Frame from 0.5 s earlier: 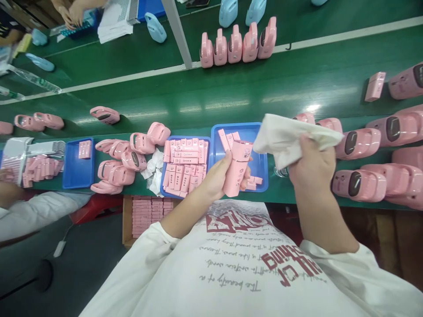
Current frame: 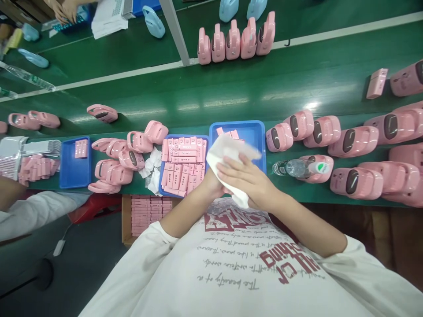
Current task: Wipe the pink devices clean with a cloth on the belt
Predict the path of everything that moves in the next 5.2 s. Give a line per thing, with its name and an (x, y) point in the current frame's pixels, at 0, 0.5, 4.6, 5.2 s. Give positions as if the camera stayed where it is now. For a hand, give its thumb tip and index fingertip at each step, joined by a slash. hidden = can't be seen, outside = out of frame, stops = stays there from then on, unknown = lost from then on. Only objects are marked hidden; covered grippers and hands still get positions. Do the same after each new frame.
white cloth: (228, 163) (259, 135) (327, 154) (257, 152)
clear plastic bottle: (301, 167) (301, 167) (294, 163) (285, 158)
pink toy microphone: (239, 173) (242, 179) (254, 137) (254, 137)
left hand: (235, 149)/(243, 163) (255, 180)/(258, 178) (252, 189)/(251, 159) (213, 143)/(255, 146)
right hand: (233, 190)/(217, 181) (269, 127)/(262, 139) (329, 157)/(335, 150) (257, 157)/(244, 138)

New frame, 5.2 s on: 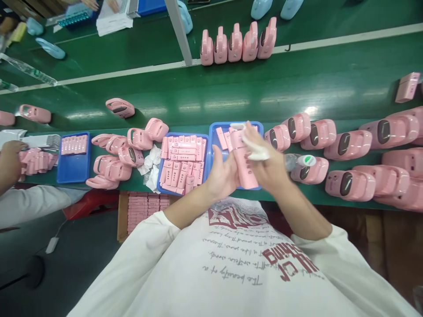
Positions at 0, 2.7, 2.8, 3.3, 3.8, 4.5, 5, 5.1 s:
white cloth: (254, 150) (258, 102) (253, 102) (247, 134) (237, 99) (232, 98) stops
pink toy microphone: (253, 138) (253, 138) (253, 138) (253, 143) (236, 109) (239, 101) (241, 96) (242, 97)
pink toy microphone: (243, 158) (203, 142) (201, 143) (201, 137) (196, 128) hidden hidden hidden
pink speaker with handle: (278, 138) (249, 93) (246, 92) (260, 90) stops
left hand: (213, 140)/(253, 144) (200, 134)/(210, 137) (198, 135)/(208, 137) (201, 131)/(207, 133) (197, 130)/(195, 130) (202, 130)/(200, 129) stops
right hand: (255, 154)/(243, 136) (250, 92)/(254, 94) (248, 94)/(254, 92) (239, 129)/(243, 128) (231, 97)/(238, 94) (230, 92)/(232, 90) (228, 94)/(230, 93) (226, 95)/(231, 93)

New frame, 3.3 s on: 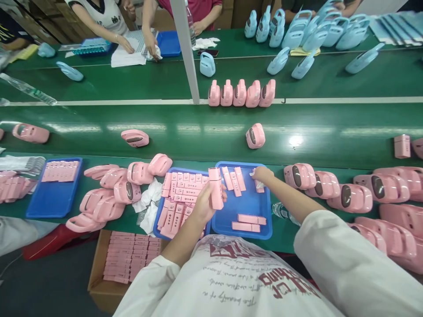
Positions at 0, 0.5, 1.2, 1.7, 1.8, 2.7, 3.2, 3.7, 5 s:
white cloth: (253, 174) (242, 140) (239, 139) (239, 142) (240, 142) (204, 232) (205, 238) (216, 209) hidden
pink toy microphone: (259, 184) (240, 147) (243, 140) (244, 135) (245, 136) (261, 138) stops
pink toy microphone: (215, 188) (203, 167) hidden hidden hidden (153, 230) (181, 261) (181, 257) (251, 245)
left hand: (216, 183)/(220, 182) (204, 170)/(202, 169) (208, 167)/(206, 165) (207, 164)/(207, 164) (207, 165)/(207, 163) (160, 226)/(162, 225) (185, 254)/(190, 249) (181, 246)/(192, 244) (233, 214)/(253, 226)
right hand: (245, 170)/(249, 167) (237, 138)/(243, 135) (237, 134)/(239, 131) (236, 137)/(238, 135) (235, 139)/(239, 136) (206, 237)/(201, 230) (205, 242)/(199, 238) (213, 204)/(211, 206) unknown

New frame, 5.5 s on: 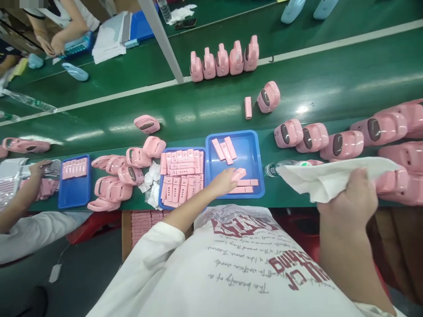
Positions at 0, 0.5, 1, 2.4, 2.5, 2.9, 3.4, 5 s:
white cloth: (330, 179) (405, 214) (390, 199) (319, 189) (314, 192) (315, 197) (327, 183) (376, 207)
pink toy microphone: (238, 175) hidden hidden (243, 160) (242, 151) (242, 146) stops
pink toy microphone: (246, 182) (246, 182) (246, 182) (246, 182) (246, 182) (246, 182) (240, 172) hidden
left hand: (237, 181)/(238, 172) (271, 151)/(270, 153) (274, 152)/(273, 151) (244, 165)/(245, 160) (245, 158)/(240, 148) (246, 165)/(244, 157) (239, 179)/(240, 176) (275, 144)/(273, 147)
right hand: (364, 169)/(347, 166) outside/(417, 202) outside/(394, 193) (353, 180)/(331, 174) (342, 185)/(332, 182) (345, 189)/(331, 186) (346, 179)/(346, 172) (387, 204)/(366, 192)

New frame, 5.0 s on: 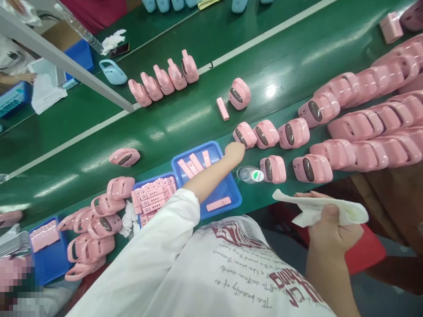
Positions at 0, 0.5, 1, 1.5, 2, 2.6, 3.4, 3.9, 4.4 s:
white cloth: (321, 210) (310, 208) (285, 195) (276, 205) (309, 202) (318, 186) (202, 188) (259, 147) (238, 129)
pink toy microphone: hidden (229, 153) (190, 191) (208, 186) (211, 166) (213, 150) (198, 212) (185, 190) (182, 161)
pink speaker with handle: (245, 135) (245, 135) (245, 135) (245, 135) (245, 135) (245, 135) (245, 135) (245, 135) (233, 130)
left hand: (237, 151)/(238, 152) (230, 155)/(227, 151) (186, 199)/(201, 184) (212, 196)/(211, 178) (243, 159)/(239, 154) (215, 155)/(215, 150) (193, 211)/(206, 206) (181, 187)/(191, 183) (185, 156)/(188, 156)
right hand: (327, 205)/(310, 195) (321, 200)/(307, 194) (311, 186)/(289, 176) (298, 196)/(275, 181) (333, 194)/(317, 190) (346, 183)/(334, 171) (199, 191)/(193, 179) (248, 141)/(251, 142) (229, 127)/(233, 128)

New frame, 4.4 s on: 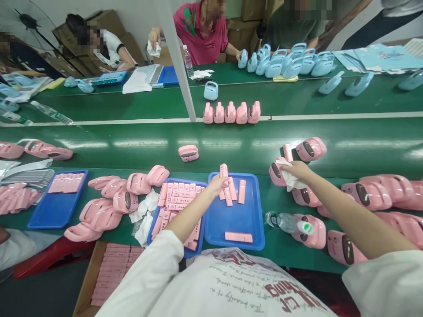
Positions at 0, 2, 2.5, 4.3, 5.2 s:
white cloth: (288, 174) hidden (300, 226) (345, 208) (276, 235)
clear plastic bottle: (288, 223) (288, 223) (284, 226) (308, 221) (331, 245)
pink toy microphone: (224, 176) (254, 192) stops
pink speaker with handle: (278, 173) (266, 180) stops
left hand: (229, 174)/(230, 174) (245, 248)/(238, 214) (247, 258)/(229, 217) (239, 260)/(217, 220) (260, 252)/(224, 213)

